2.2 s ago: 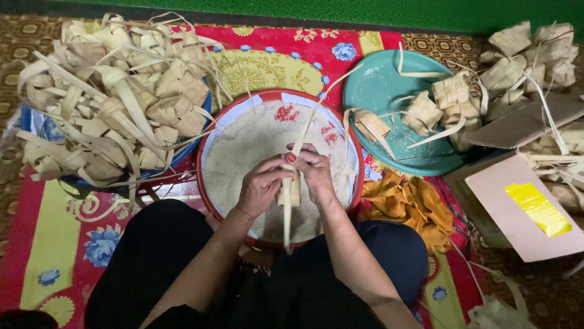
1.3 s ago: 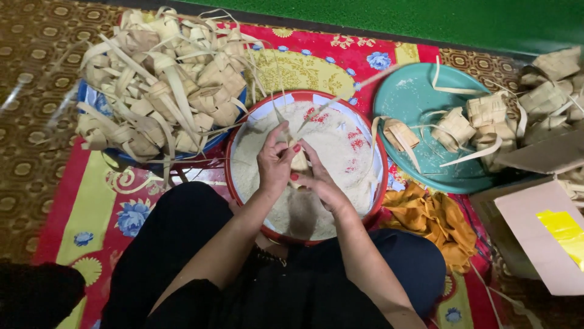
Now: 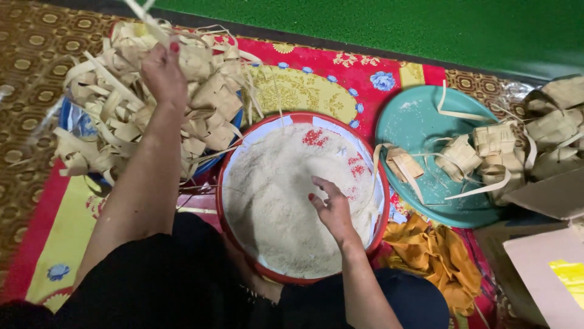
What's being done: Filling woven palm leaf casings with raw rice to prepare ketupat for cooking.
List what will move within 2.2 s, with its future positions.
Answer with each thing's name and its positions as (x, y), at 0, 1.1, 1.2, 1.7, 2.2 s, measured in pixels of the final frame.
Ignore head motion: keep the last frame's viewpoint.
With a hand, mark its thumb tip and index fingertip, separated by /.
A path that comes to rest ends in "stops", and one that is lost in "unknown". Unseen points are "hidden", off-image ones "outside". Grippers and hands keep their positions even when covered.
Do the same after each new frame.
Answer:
woven palm leaf ketupat casing: (151, 44) (200, 69) (200, 69) (200, 69) hidden
woven palm leaf ketupat casing: (403, 164) (402, 156) (406, 156) (307, 198) (239, 181)
left hand: (175, 44)/(181, 50) (312, 231)/(316, 220) (315, 232)/(321, 224) (302, 232)/(289, 194) (232, 196)/(231, 188)
right hand: (311, 199)/(313, 178) (402, 174)/(417, 150) (404, 174)/(420, 155) (329, 214)/(318, 178) (387, 176)/(400, 158)

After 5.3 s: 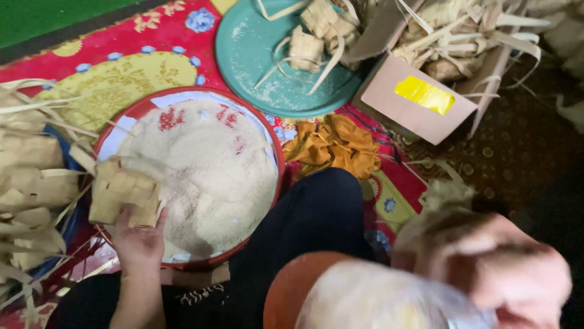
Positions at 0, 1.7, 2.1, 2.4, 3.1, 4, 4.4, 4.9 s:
woven palm leaf ketupat casing: (126, 195) (150, 186) (171, 184) (158, 185) (165, 195) (148, 196) (173, 193) (174, 192)
left hand: (128, 211)/(127, 202) (146, 197)/(141, 192) (159, 199)/(157, 187) (174, 202)/(146, 186) (179, 201)/(143, 176) (168, 188)/(135, 179) (198, 200)/(162, 177) (197, 199)/(190, 175)
right hand: (429, 299)/(432, 299) (463, 210)/(475, 204) (194, 162)/(173, 134) (177, 181)/(171, 147) (173, 183)/(149, 186) (184, 194)/(172, 206) (189, 186)/(168, 171) (198, 176)/(185, 153)

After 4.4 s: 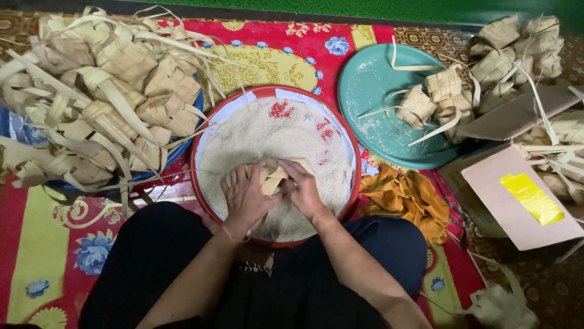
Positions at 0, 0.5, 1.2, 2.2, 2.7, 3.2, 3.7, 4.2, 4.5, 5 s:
woven palm leaf ketupat casing: (268, 178) (264, 178) (261, 179) (261, 180) (256, 180) stops
left hand: (284, 194)/(264, 161) (280, 192)/(285, 170) (277, 189)/(277, 166) (276, 190)/(275, 167) (275, 191)/(272, 168) (273, 190)/(271, 168) stops
right hand: (283, 179)/(277, 159) (288, 174)/(287, 150) (307, 156)/(300, 158) (311, 161)/(309, 160) (316, 148)/(305, 150) (317, 143)/(299, 153) (288, 164)/(289, 162) (313, 145)/(298, 150) (305, 143)/(288, 149) (284, 174)/(291, 166)

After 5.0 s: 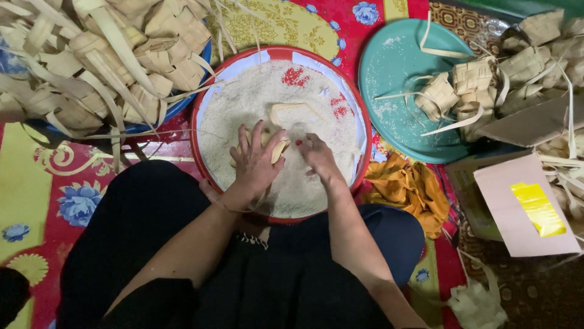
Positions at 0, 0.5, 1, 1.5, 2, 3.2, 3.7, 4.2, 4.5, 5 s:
woven palm leaf ketupat casing: (268, 149) (247, 133) (247, 128) (248, 132) (278, 155) (277, 157) (272, 157) (278, 153) stops
left hand: (283, 160)/(284, 134) (262, 139)/(260, 113) (262, 132)/(259, 104) (260, 134)/(256, 106) (294, 168)/(292, 141) (292, 170)/(288, 139) (290, 168)/(289, 145) (294, 165)/(291, 132) (295, 155)/(294, 132) (297, 180)/(287, 128)
right hand: (300, 144)/(307, 137) (248, 202)/(256, 205) (247, 205)/(242, 179) (270, 154)/(280, 137) (301, 153)/(320, 137) (303, 146)/(319, 139) (341, 127)/(327, 126) (347, 125)/(325, 124) (321, 131)/(322, 126) (307, 140)/(299, 143)

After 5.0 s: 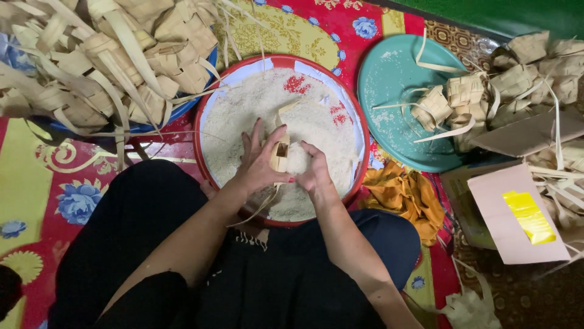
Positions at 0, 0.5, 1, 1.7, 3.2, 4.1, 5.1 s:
left hand: (294, 179)/(284, 128) (282, 188)/(287, 123) (283, 180)/(297, 128) (275, 178)/(282, 131) (280, 181)/(285, 138) (279, 182)/(282, 136) (277, 178)/(284, 131)
right hand: (303, 140)/(295, 143) (304, 139)/(296, 139) (304, 142)/(296, 142) (330, 135)/(321, 130) (343, 115)/(328, 122) (314, 130)/(307, 135) (305, 136)/(302, 133)

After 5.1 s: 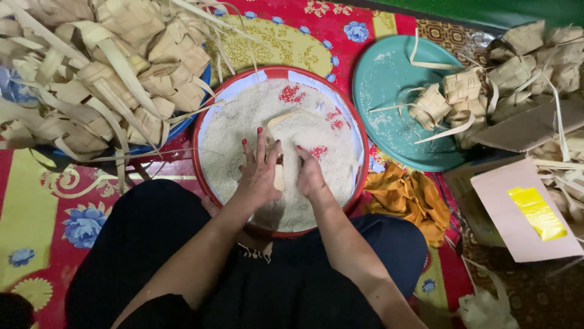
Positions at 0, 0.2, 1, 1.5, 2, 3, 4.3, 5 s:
right hand: (300, 146)/(298, 143) (305, 147)/(297, 149) (337, 123)/(321, 116) (306, 147)/(297, 148) (332, 116)/(321, 114) (308, 148)/(297, 155) (298, 140)/(294, 148) (337, 107)/(312, 109)

